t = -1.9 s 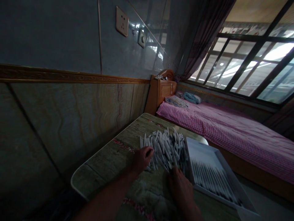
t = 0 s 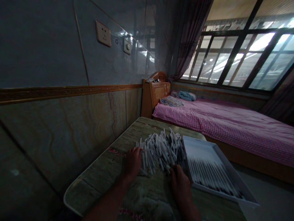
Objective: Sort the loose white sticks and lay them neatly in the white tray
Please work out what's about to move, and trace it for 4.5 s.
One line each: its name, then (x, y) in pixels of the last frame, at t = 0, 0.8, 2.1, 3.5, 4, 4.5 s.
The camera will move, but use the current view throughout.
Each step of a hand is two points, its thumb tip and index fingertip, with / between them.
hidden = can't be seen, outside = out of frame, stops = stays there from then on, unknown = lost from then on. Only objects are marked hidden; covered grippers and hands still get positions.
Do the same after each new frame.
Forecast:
white pen-like stick: hidden hidden (151, 170) (154, 160) (157, 162) (158, 162)
left hand: (139, 153)/(143, 151) (138, 153)/(143, 152) (153, 169)/(156, 174) (155, 157)/(154, 157) (158, 160)/(156, 159) (158, 161)/(156, 159)
right hand: (172, 169)/(171, 172) (171, 170)/(171, 174) (158, 188)/(156, 180) (170, 178)/(167, 178) (167, 170)/(166, 169) (169, 168)/(168, 166)

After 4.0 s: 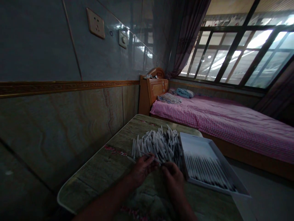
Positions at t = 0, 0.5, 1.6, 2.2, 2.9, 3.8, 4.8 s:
left hand: (155, 157)/(153, 156) (155, 157)/(153, 156) (156, 159)/(153, 158) (158, 162)/(155, 161) (159, 162)/(156, 162) (158, 162)/(156, 161) (160, 164)/(157, 164)
right hand: (163, 167)/(163, 165) (166, 165)/(165, 163) (163, 165)/(162, 165) (165, 167)/(163, 172) (166, 168)/(162, 173) (164, 167)/(161, 176) (162, 167)/(160, 177)

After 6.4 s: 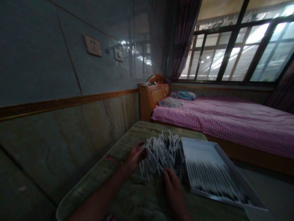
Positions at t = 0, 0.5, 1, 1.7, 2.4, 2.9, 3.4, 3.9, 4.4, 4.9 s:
white pen-like stick: (158, 163) (154, 162) (154, 164) (151, 168) (150, 166) (188, 143) (187, 148) hidden hidden hidden
left hand: (144, 147)/(144, 144) (145, 153)/(143, 152) (146, 158)/(145, 156) (143, 155)/(146, 159) (142, 154)/(147, 155) (138, 153)/(140, 150) (135, 152)/(136, 149) (132, 153)/(134, 148) (134, 155)/(137, 151) (140, 156)/(141, 152)
right hand: (164, 171)/(161, 172) (163, 173)/(160, 171) (164, 173)/(161, 171) (158, 179)/(156, 177) (156, 179)/(156, 187) (190, 150)/(188, 153) (190, 150)/(190, 154) (187, 149)/(185, 147) (154, 170)/(155, 171) (156, 170)/(157, 173)

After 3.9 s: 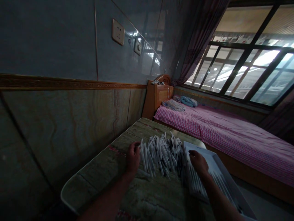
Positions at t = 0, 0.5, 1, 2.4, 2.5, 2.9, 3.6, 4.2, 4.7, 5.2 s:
left hand: (138, 147)/(140, 143) (139, 150)/(142, 146) (146, 152)/(148, 149) (147, 148)/(146, 151) (146, 147)/(145, 151) (137, 145)/(138, 148) (144, 145)/(143, 149) (155, 155)/(155, 158) (154, 155)/(152, 154) (157, 158)/(154, 157)
right hand: (190, 154)/(188, 151) (158, 168)/(158, 169) (160, 168)/(160, 171) (161, 172)/(159, 173) (162, 172)/(160, 173) (165, 172)/(163, 174) (165, 171)/(163, 173) (165, 168)/(164, 172) (162, 173)/(159, 174) (167, 167)/(165, 164)

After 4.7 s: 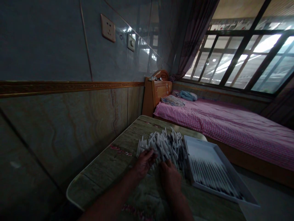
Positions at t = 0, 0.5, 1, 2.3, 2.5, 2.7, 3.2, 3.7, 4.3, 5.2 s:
white pen-like stick: (153, 154) (157, 155) (159, 156) (156, 158) stops
left hand: (154, 150)/(153, 150) (157, 154)/(155, 152) (160, 157)/(157, 155) (160, 158)/(157, 157) (162, 159)/(159, 158) (162, 159)/(158, 157) (162, 159)/(159, 158) (163, 161)/(159, 159) stops
right hand: (163, 167)/(160, 168) (168, 161)/(166, 159) (167, 161)/(166, 160) (167, 164)/(164, 164) (168, 164)/(164, 167) stops

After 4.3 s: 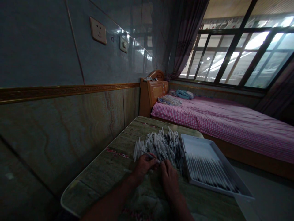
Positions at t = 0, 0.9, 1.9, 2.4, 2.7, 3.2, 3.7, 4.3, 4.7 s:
white pen-like stick: (153, 158) (153, 158) (173, 152) (173, 152) (173, 151) (150, 151) (149, 153) (150, 154) (150, 156)
left hand: (159, 160)/(155, 159) (160, 161)/(156, 161) (159, 138)/(162, 137) (162, 139)/(163, 140) (164, 138)/(165, 139) (139, 141)/(141, 144) (139, 141)/(141, 142) (144, 143)/(144, 143) (145, 143)/(145, 142)

